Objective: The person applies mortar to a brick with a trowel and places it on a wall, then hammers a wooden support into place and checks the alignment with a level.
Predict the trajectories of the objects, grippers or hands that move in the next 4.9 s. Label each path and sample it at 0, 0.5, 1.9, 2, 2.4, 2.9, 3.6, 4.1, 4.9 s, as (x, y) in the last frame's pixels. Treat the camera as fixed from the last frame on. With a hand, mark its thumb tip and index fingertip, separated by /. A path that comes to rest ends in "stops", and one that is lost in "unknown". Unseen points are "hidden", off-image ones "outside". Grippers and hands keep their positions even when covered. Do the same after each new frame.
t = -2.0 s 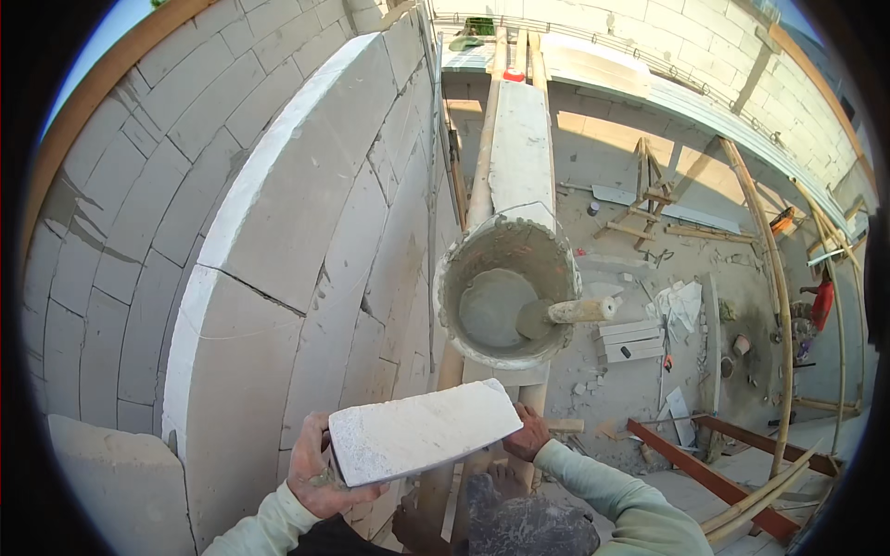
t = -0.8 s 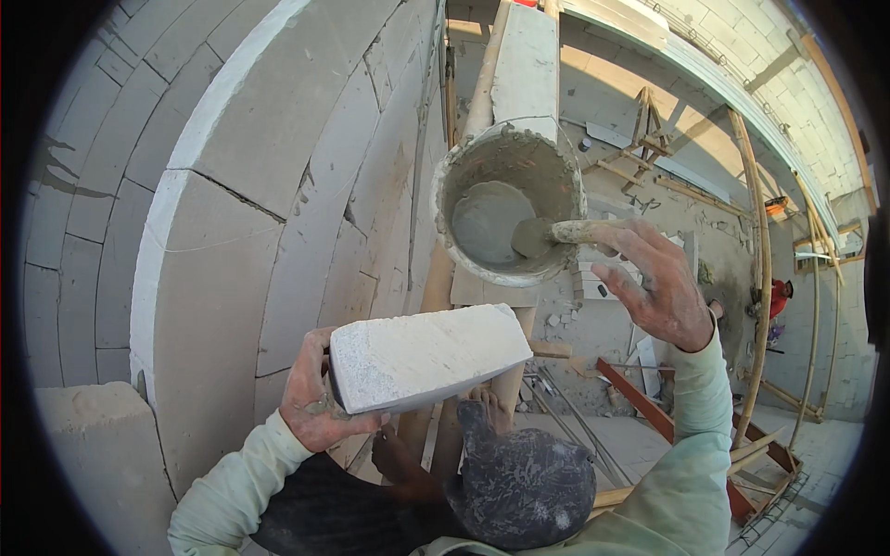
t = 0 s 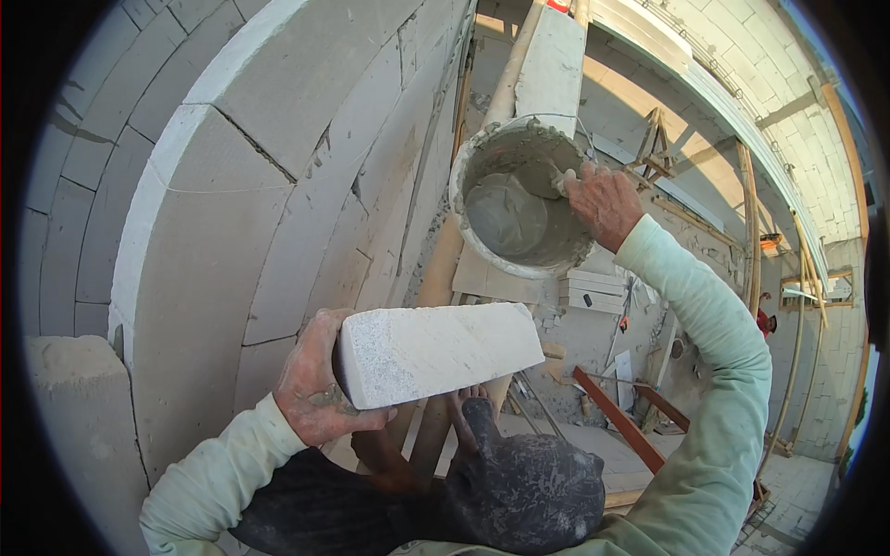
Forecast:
white concrete block: (438, 353) (433, 351) (424, 343) (426, 342) (413, 314) (408, 310) (405, 307) (405, 311) (408, 314)
mortar trowel: (551, 179) (543, 211) (539, 232) (541, 235) (563, 219) (521, 242) (571, 270) (585, 186) (551, 223)
left hand: (389, 414)/(366, 321) (383, 409)/(360, 317) (382, 403)/(355, 309) (381, 403)/(353, 311) (369, 381)/(329, 283) (373, 365)/(338, 271) (361, 375)/(325, 280) (361, 377)/(323, 284) (366, 382)/(328, 286)
right hand: (588, 196)/(576, 172) (597, 221)/(578, 198) (591, 241)/(586, 221) (594, 243)/(587, 225) (617, 252)/(610, 237) (620, 292)/(610, 226) (622, 314)/(614, 269) (633, 223)/(628, 189) (595, 222)/(597, 206)

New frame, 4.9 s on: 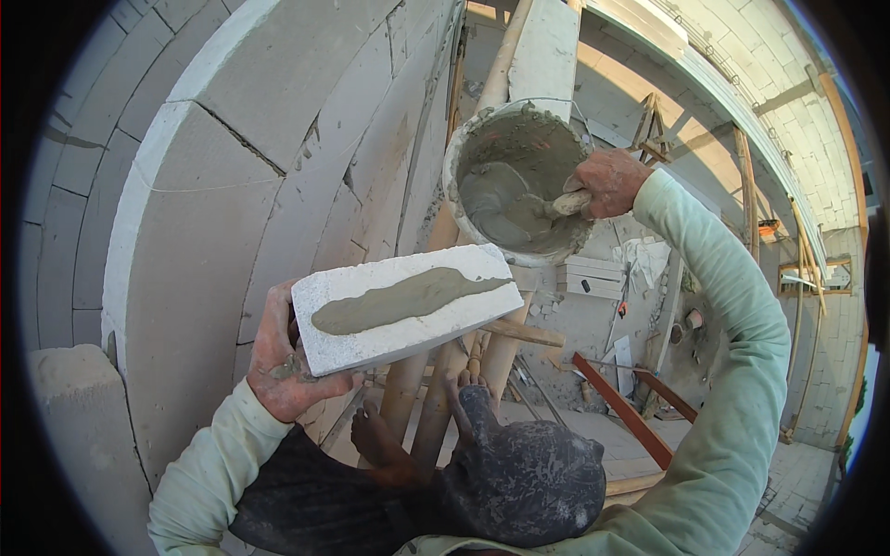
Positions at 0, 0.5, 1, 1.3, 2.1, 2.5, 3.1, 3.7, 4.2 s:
white concrete block: (403, 307) (403, 305) (395, 295) (389, 295) (369, 310) (364, 311) (352, 314) (380, 326) (366, 306)
mortar trowel: (548, 210) (539, 216) (570, 218) (499, 253) (535, 269) (536, 254) (573, 265) (548, 234) (532, 215)
left hand: (362, 379)/(320, 281) (359, 375)/(316, 278) (352, 364)/(316, 265) (351, 364)/(317, 263) (324, 377)/(293, 285) (318, 375)/(290, 285) (304, 378)/(282, 294) (344, 345)/(308, 260) (312, 367)/(294, 276)
right hand: (594, 208)/(595, 191) (611, 233)/(590, 211) (654, 275)/(635, 220) (619, 304)/(588, 243) (636, 315)/(616, 262) (628, 289)/(608, 241) (642, 293)/(638, 247) unknown

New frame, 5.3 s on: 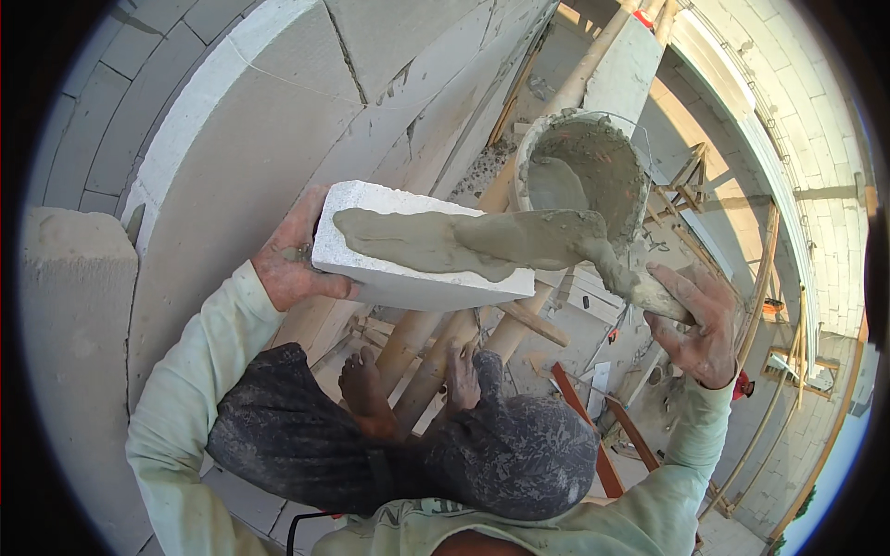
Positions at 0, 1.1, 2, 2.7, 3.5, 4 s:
white concrete block: (420, 247) (398, 257) (374, 271) (399, 264) (386, 263) (429, 254)
mortar trowel: (581, 245) (572, 290) (591, 275) (436, 255) (533, 271) (632, 194)
left hand: (353, 292)/(358, 193) (332, 307)/(332, 212) (318, 324)/(293, 241) (334, 318)/(310, 231) (325, 319)/(301, 236) (365, 310)/(336, 221)
right hand: (658, 323)/(657, 267) (644, 357)/(640, 305) (649, 336)/(636, 294) (559, 271)/(513, 212) (652, 306)/(626, 230) (653, 283)/(643, 251)

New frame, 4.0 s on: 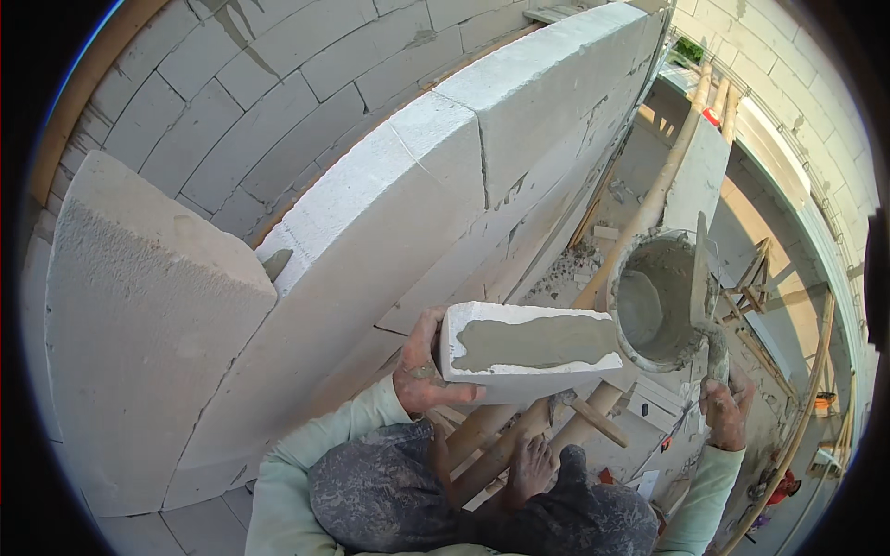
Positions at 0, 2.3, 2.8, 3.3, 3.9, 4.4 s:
white concrete block: (528, 349) (441, 62) (436, 57) (529, 57) stops
mortar trowel: (705, 306) (718, 329) (719, 327) (726, 321) (728, 382) (756, 408)
mortar bucket: (659, 299) (659, 299) (659, 299) (659, 299) (670, 310) (734, 314)
right hand: (715, 382)/(709, 355) (711, 384)/(708, 369) (713, 381)/(710, 362) (721, 376)/(718, 360) (719, 438)/(714, 423) (769, 486)/(774, 459)

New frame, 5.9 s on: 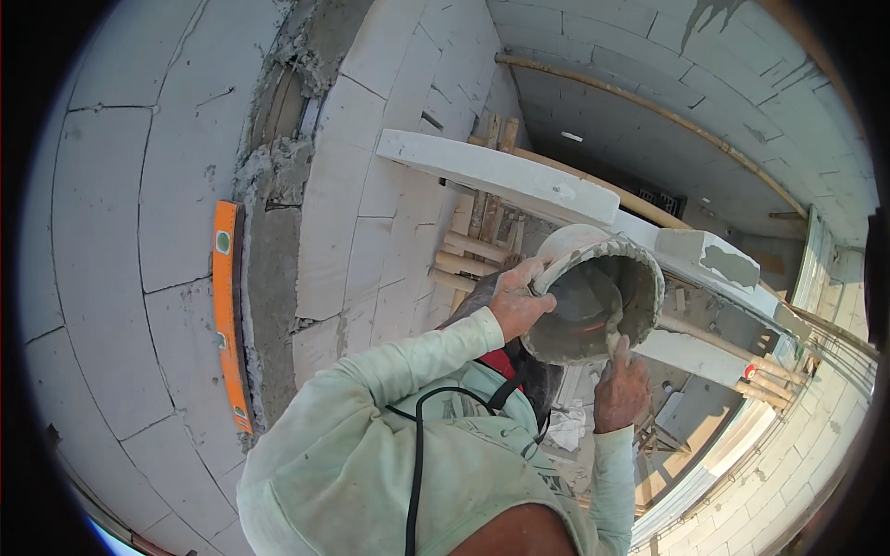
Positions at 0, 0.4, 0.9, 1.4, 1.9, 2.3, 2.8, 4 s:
mortar trowel: (610, 313) (563, 262) (499, 255) (480, 244) (437, 159) (401, 134) (394, 140) (434, 149)
mortar bucket: (591, 296) (517, 240) (462, 223) (432, 245) (409, 262) (402, 271) (388, 270) (404, 266)
left hand: (549, 298)/(555, 255) (487, 255)/(483, 218) (441, 253)/(427, 220) (407, 277)/(405, 274) (400, 297)/(397, 291) (404, 309)/(396, 298) (398, 308)/(389, 298) (388, 303)/(382, 297)
right hand: (611, 367)/(623, 336) (585, 322)/(586, 282) (536, 288)/(531, 252) (537, 271)/(531, 240) (479, 182)/(482, 163) (420, 130)/(427, 121) (410, 132)/(420, 123) (458, 174)/(465, 156)

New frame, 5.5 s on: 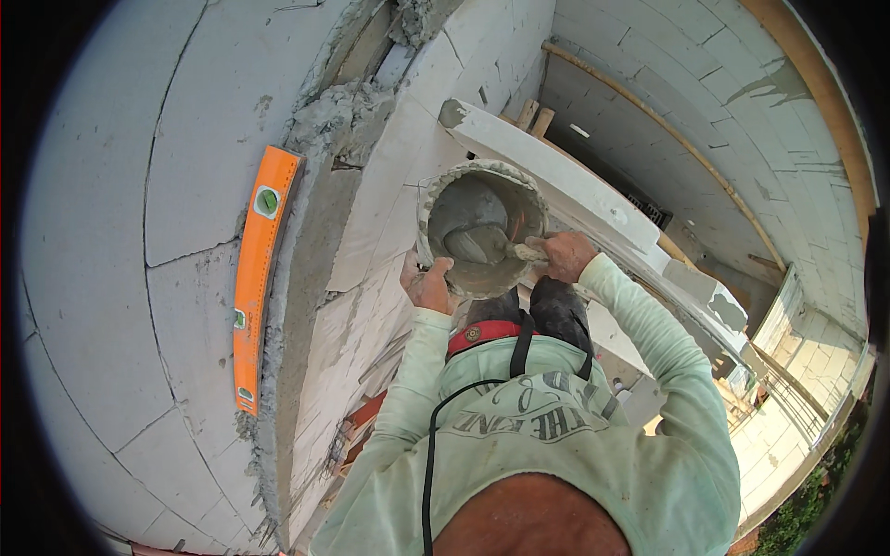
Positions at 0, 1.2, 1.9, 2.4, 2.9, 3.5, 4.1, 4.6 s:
mortar trowel: (498, 247) (523, 133) (516, 138) (551, 163) (519, 214) (497, 253) (559, 194) (553, 153)
mortar bucket: (483, 229) (434, 257) (445, 238) (457, 231) (474, 225) (477, 229) (438, 257) (422, 279)
left hand: (449, 255)/(435, 259) (412, 290)/(401, 290) (420, 272)/(411, 271) (430, 263)/(419, 264) (446, 259)/(435, 249) (443, 267)/(429, 261) (411, 293)/(396, 293) (403, 319)/(391, 318)
right hand: (541, 263)/(532, 241) (556, 169)/(553, 140) (550, 175)/(541, 145) (584, 205)/(579, 173) (580, 246)/(560, 212) (552, 274)/(536, 243) (601, 242)/(594, 215) (581, 191)/(579, 160)

